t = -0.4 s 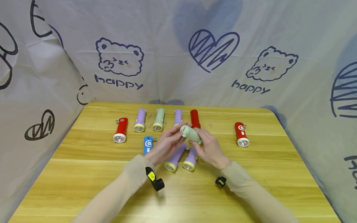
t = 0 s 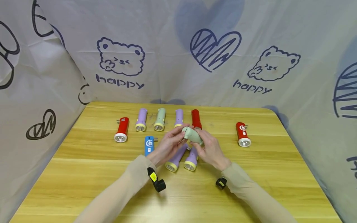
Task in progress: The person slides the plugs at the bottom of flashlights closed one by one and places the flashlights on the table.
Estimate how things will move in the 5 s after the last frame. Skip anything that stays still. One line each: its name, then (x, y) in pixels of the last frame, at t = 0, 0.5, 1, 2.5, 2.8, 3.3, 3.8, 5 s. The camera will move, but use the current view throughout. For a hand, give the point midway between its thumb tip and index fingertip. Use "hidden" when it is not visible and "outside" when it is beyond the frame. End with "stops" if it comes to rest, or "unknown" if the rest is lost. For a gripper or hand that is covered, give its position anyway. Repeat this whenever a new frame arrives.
mint green flashlight: (193, 136) (193, 136) (192, 137) (195, 138) (195, 138) (196, 139) (197, 143) (207, 133)
right hand: (190, 135) (190, 135) (189, 135) (192, 136) (191, 137) (191, 140) (194, 143) (204, 134)

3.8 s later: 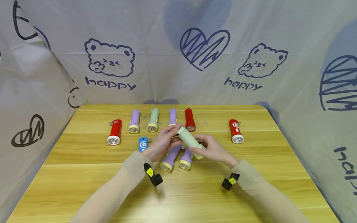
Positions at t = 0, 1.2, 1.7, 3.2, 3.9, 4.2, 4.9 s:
mint green flashlight: (190, 142) (201, 132) (206, 122) (208, 119) (209, 119) stops
left hand: (180, 126) (181, 130) (180, 134) (176, 138) stops
right hand: (188, 142) (198, 133) (202, 123) (204, 121) (206, 123) (206, 123) (209, 120)

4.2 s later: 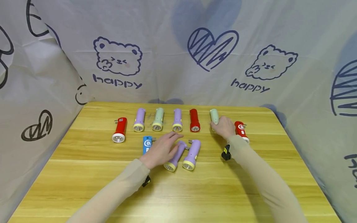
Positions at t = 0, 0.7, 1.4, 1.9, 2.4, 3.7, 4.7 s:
red flashlight with white logo: (242, 132) (242, 132) (242, 132) (242, 132) (242, 134) (240, 135) (216, 131)
left hand: (180, 139) (179, 138) (189, 138) (203, 139) (211, 141) (207, 143) (182, 130)
right hand: (212, 124) (214, 121) (228, 121) (239, 124) (239, 129) (234, 132) (209, 127)

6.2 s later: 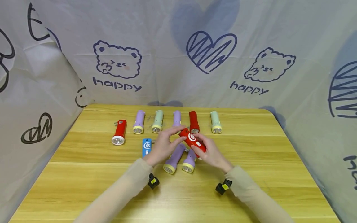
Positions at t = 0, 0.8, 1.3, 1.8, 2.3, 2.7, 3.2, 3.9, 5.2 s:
red flashlight with white logo: (193, 141) (193, 139) (192, 140) (193, 140) (190, 138) (191, 138) (192, 136) (194, 138) (220, 141)
left hand: (185, 131) (185, 130) (184, 131) (184, 130) (181, 127) (178, 125) (180, 127) (182, 128) (187, 138)
right hand: (188, 140) (190, 136) (188, 137) (190, 136) (188, 134) (188, 135) (190, 134) (191, 136) (214, 139)

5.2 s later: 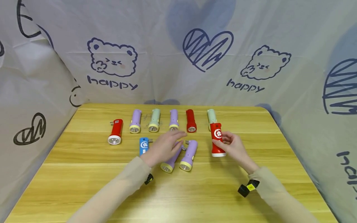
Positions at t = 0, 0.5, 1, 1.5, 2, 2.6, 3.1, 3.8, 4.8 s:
red flashlight with white logo: (218, 139) (218, 147) (218, 151) stops
left hand: (184, 137) (184, 139) (185, 141) (185, 142) (185, 142) (185, 143) (179, 139) (174, 148) (175, 152)
right hand: (212, 137) (213, 144) (213, 148) (215, 146) (215, 146) (216, 147) (212, 134) (185, 146) (181, 150)

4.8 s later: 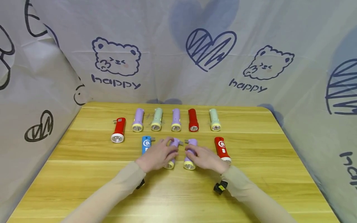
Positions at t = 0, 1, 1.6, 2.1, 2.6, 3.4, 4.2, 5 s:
purple flashlight with yellow rim: (191, 154) (191, 145) (193, 141) (195, 140) (197, 136) (192, 138) stops
left hand: (177, 150) (174, 142) (175, 137) (175, 132) (176, 125) (182, 127) (182, 129) (182, 131)
right hand: (183, 149) (184, 144) (194, 134) (195, 132) (192, 133) (189, 135) (188, 137) (188, 140)

